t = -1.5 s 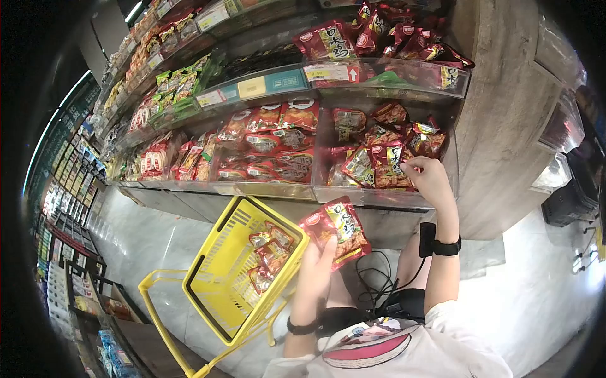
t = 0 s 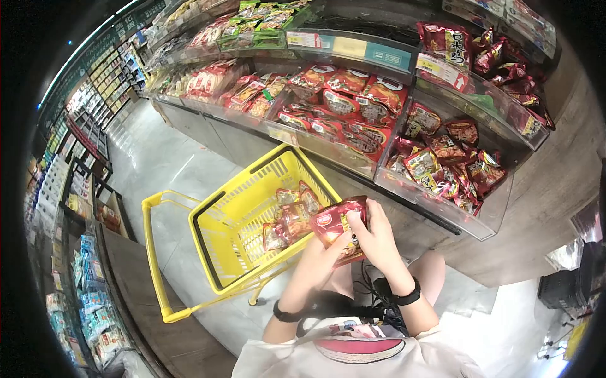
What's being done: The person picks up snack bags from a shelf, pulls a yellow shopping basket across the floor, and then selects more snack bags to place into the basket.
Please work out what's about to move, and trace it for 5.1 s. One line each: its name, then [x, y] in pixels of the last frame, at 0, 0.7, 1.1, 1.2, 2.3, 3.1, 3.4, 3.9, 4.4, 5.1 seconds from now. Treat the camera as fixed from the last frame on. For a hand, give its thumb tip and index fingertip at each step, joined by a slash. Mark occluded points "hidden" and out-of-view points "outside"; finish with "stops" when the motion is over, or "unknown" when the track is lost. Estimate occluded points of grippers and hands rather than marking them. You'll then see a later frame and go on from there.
red snack bag: [341, 228] [306, 237] [299, 228] [298, 224] hidden hidden hidden hidden hidden hidden
dark red snack bag with yellow label: [423, 168] [423, 168] [423, 168] [423, 168] [431, 176] hidden hidden [436, 139] [440, 235] [474, 235]
left hand: [348, 235]/[350, 222] [291, 224]/[302, 222] [281, 216]/[288, 211] [280, 214]/[286, 208] [450, 170]/[453, 166] [439, 191]/[450, 182] [440, 185]/[451, 172] [469, 152]/[471, 135] [474, 231]/[485, 212] [449, 190]/[458, 191]
right hand: [348, 217]/[361, 201] [317, 210]/[316, 215] [308, 213]/[312, 204] [308, 213]/[314, 202] [457, 217]/[459, 206] [460, 220]/[464, 209] [460, 220]/[464, 210] [456, 218]/[462, 207] [490, 228]/[485, 199] [516, 245]/[515, 237]

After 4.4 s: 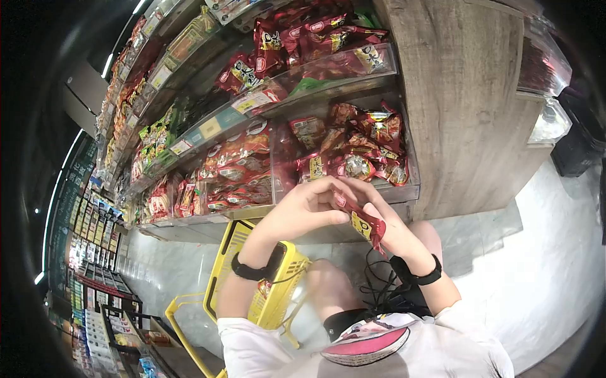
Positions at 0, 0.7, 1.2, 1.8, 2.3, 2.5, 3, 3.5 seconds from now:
dark red snack bag with yellow label: [365, 223] [410, 194] [412, 194] [372, 215] [337, 225] [324, 246] [306, 265] [289, 285]
dark red snack bag: [357, 167] [361, 173] [366, 174] [317, 124] [344, 194] [319, 227] [299, 249] [288, 298]
left hand: [344, 221]/[350, 194] [353, 176]/[367, 168] [362, 173]/[368, 167] [314, 142]/[306, 140] [330, 277]/[320, 263] [312, 262]/[269, 220] [301, 279]/[295, 256] [271, 286]/[274, 274]
right hand: [362, 206]/[350, 178] [435, 188]/[432, 179] [434, 191]/[433, 181] [381, 201]/[383, 186] [331, 216]/[339, 194] [309, 259]/[312, 222] [295, 259]/[289, 245] [270, 268]/[271, 262]

